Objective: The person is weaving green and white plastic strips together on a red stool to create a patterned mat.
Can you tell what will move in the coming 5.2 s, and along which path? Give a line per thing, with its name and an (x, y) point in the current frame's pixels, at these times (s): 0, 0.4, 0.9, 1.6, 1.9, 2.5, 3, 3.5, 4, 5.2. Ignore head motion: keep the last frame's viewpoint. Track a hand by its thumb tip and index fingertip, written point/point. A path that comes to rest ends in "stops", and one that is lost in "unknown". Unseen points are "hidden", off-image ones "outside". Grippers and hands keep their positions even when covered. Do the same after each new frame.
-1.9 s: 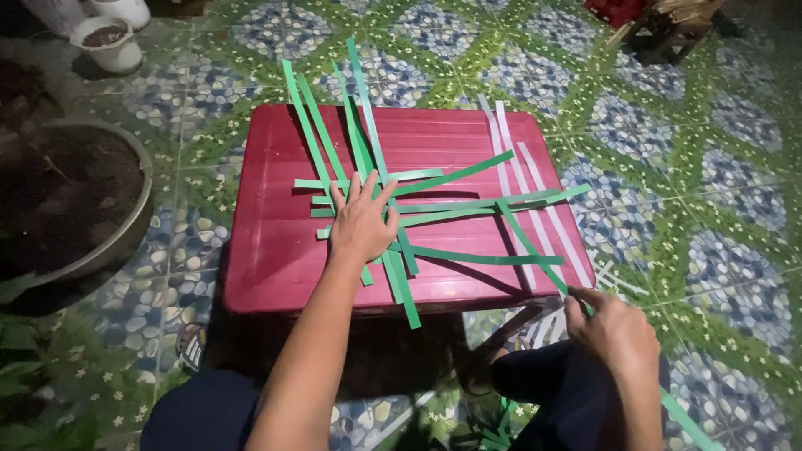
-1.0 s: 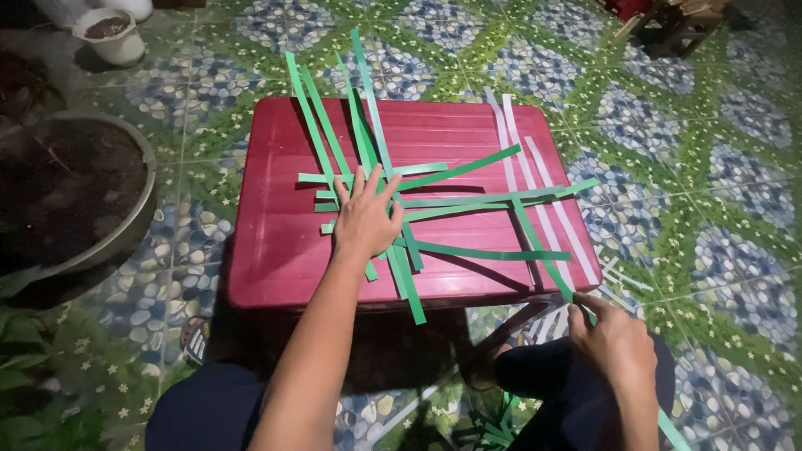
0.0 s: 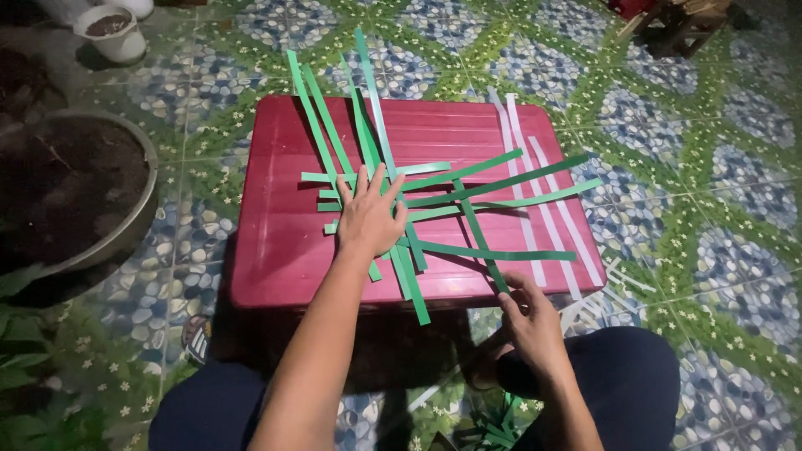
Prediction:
green plastic strip: (506, 294) (502, 294) (497, 292) (483, 268) (481, 269) (479, 262) (479, 262) (482, 270) (486, 277) (463, 270)
right hand: (503, 296)/(500, 273) (501, 298)/(502, 274) (493, 292)/(492, 271) (475, 272)/(474, 265) (471, 275)/(471, 273) (415, 185)/(407, 158) (411, 190)/(405, 163) (420, 171)/(425, 146) (500, 285)/(516, 264) (456, 271)/(465, 269)

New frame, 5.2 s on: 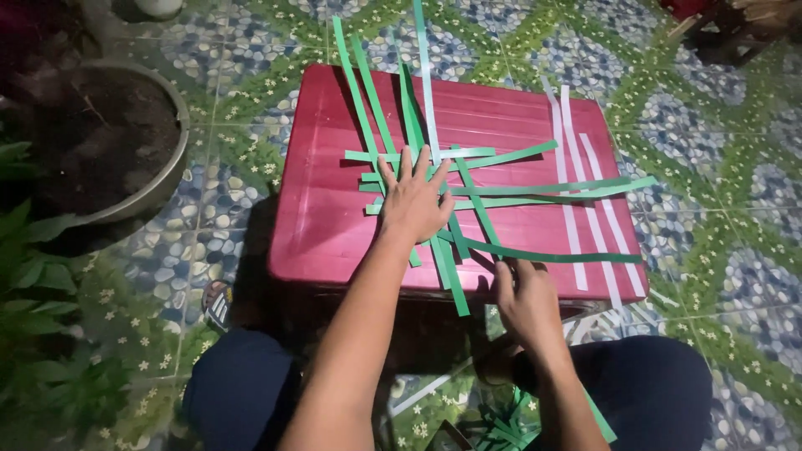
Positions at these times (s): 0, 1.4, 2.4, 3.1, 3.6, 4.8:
green plastic strip: (509, 266) (486, 265) (476, 235) (476, 235) (476, 235) (464, 226)
left hand: (447, 195)/(448, 162) (451, 194)/(454, 162) (454, 193)/(455, 169) (455, 193)/(454, 166) (457, 191)/(455, 166) (474, 211)/(455, 166)
right hand: (493, 266)/(501, 264) (489, 281)/(482, 268) (495, 251)/(492, 237) (499, 229)/(491, 214) (497, 212)/(480, 163) (475, 253)/(465, 227)

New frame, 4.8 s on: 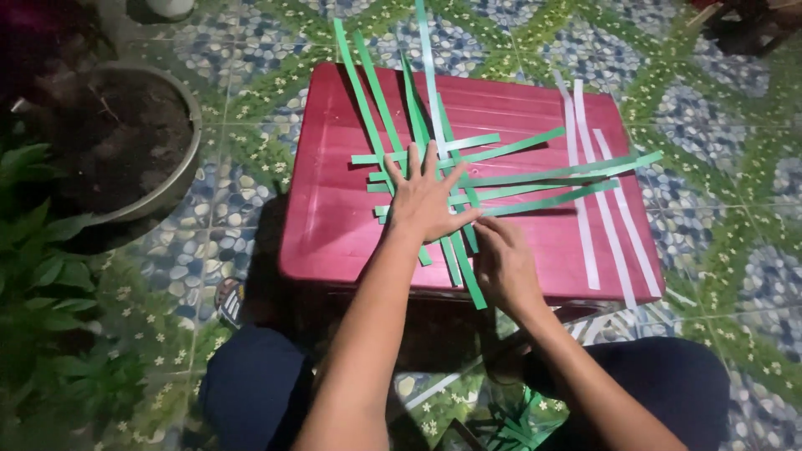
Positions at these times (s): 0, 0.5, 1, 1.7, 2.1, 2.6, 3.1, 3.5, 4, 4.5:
green plastic strip: (472, 225) (472, 222) (472, 228) (475, 196) (469, 198) (464, 185) (464, 188) (464, 185) (461, 185) (454, 187)
left hand: (483, 210)/(464, 165) (473, 201)/(463, 161) (476, 198)/(468, 157) (473, 199)/(467, 159) (471, 198)/(460, 160) (467, 197)/(461, 163) (471, 202)/(460, 162) (479, 209)/(460, 163) (481, 210)/(456, 158) (471, 211)/(449, 154)
right hand: (484, 253)/(474, 226) (483, 236)/(466, 208) (506, 303)/(514, 298) (504, 289)/(505, 298) (496, 266)/(498, 271) (497, 262)/(507, 255) (483, 219)/(477, 194) (481, 209)/(482, 197) (478, 206)/(469, 175) (470, 193)/(457, 194)

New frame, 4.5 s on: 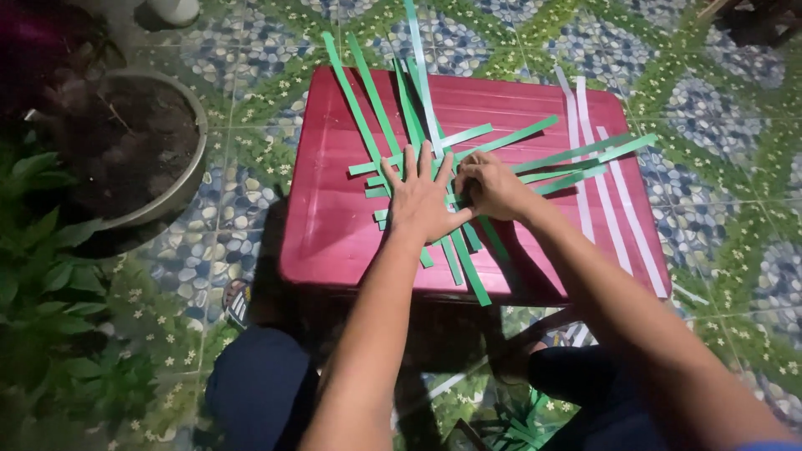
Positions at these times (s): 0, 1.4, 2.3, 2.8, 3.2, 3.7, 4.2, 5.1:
left hand: (473, 212)/(451, 155) (425, 160)/(407, 148) (461, 213)/(448, 182) (476, 210)/(453, 155) (473, 211)/(453, 154) (471, 212)/(444, 148) (471, 213)/(443, 148) (462, 207)/(436, 160)
right hand: (472, 194)/(460, 195) (394, 188)/(392, 167) (465, 172)/(452, 159) (477, 179)/(458, 174) (476, 180)/(459, 172) (471, 184)/(446, 177) (467, 182)/(448, 183) (460, 180)/(447, 158)

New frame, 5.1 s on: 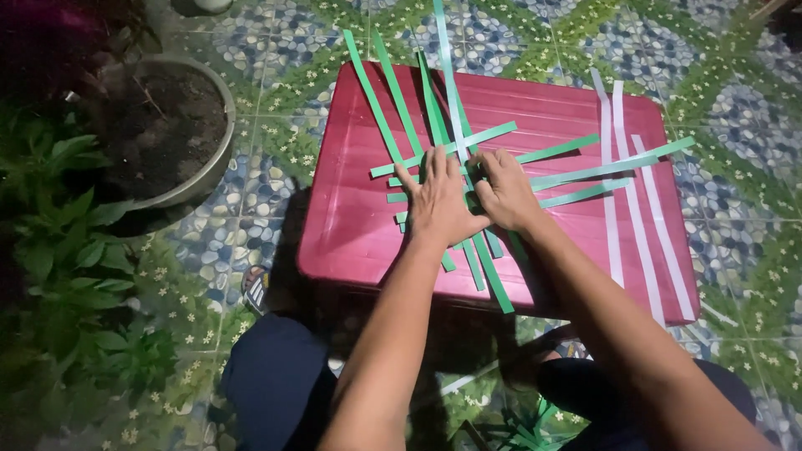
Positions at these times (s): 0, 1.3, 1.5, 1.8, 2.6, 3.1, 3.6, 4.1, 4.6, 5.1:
green plastic strip: (484, 183) (486, 173) (486, 172) (487, 174) (486, 173) (486, 173) (487, 173) (488, 173) (487, 168) (489, 164)
left hand: (481, 213)/(458, 163) (484, 211)/(441, 145) (487, 213)/(440, 146) (488, 213)/(442, 144) (487, 209)/(455, 161) (489, 209)/(454, 162) (483, 210)/(455, 162) (480, 211)/(454, 161) (484, 208)/(455, 161) (462, 204)/(441, 166)
right hand: (482, 184)/(469, 161) (473, 174)/(467, 148) (472, 173)/(467, 153) (473, 172)/(469, 154) (476, 169)/(465, 151) (478, 172)/(467, 152) (482, 171)/(465, 155) (485, 171)/(471, 159) (469, 160)/(469, 147) (383, 180)/(415, 139)

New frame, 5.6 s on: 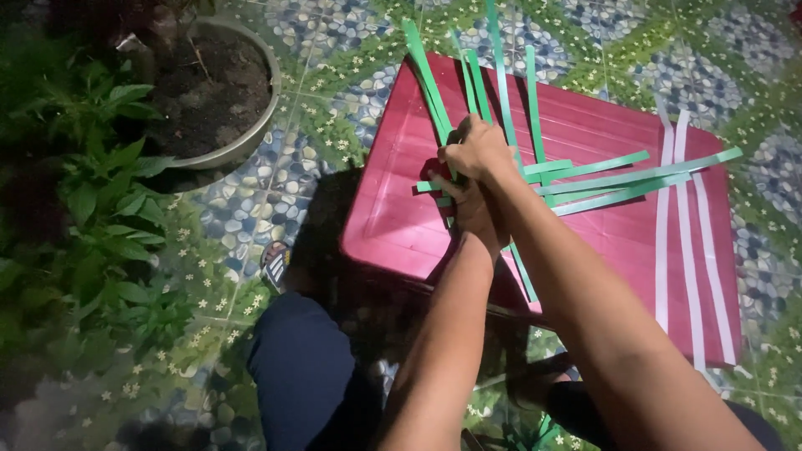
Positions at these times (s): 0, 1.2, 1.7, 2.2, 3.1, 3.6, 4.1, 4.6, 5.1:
green plastic strip: (543, 173) (542, 177) (554, 182) (553, 180) (544, 182) (540, 187) (535, 188) (530, 198) (540, 188)
left hand: (499, 206)/(484, 171) (550, 218)/(516, 165) (520, 210)/(516, 167) (557, 213)/(514, 166) (507, 204)/(513, 168) (498, 198)/(513, 168) (499, 196)/(512, 168) (501, 197)/(521, 162) (503, 209)/(522, 167)
right hand: (445, 155)/(463, 135) (550, 174)/(545, 156) (554, 194)/(558, 172) (564, 210)/(569, 207) (561, 194)/(551, 186) (555, 196)/(537, 186) (551, 198)/(539, 189) (541, 202)/(534, 189) (529, 191)/(525, 181)

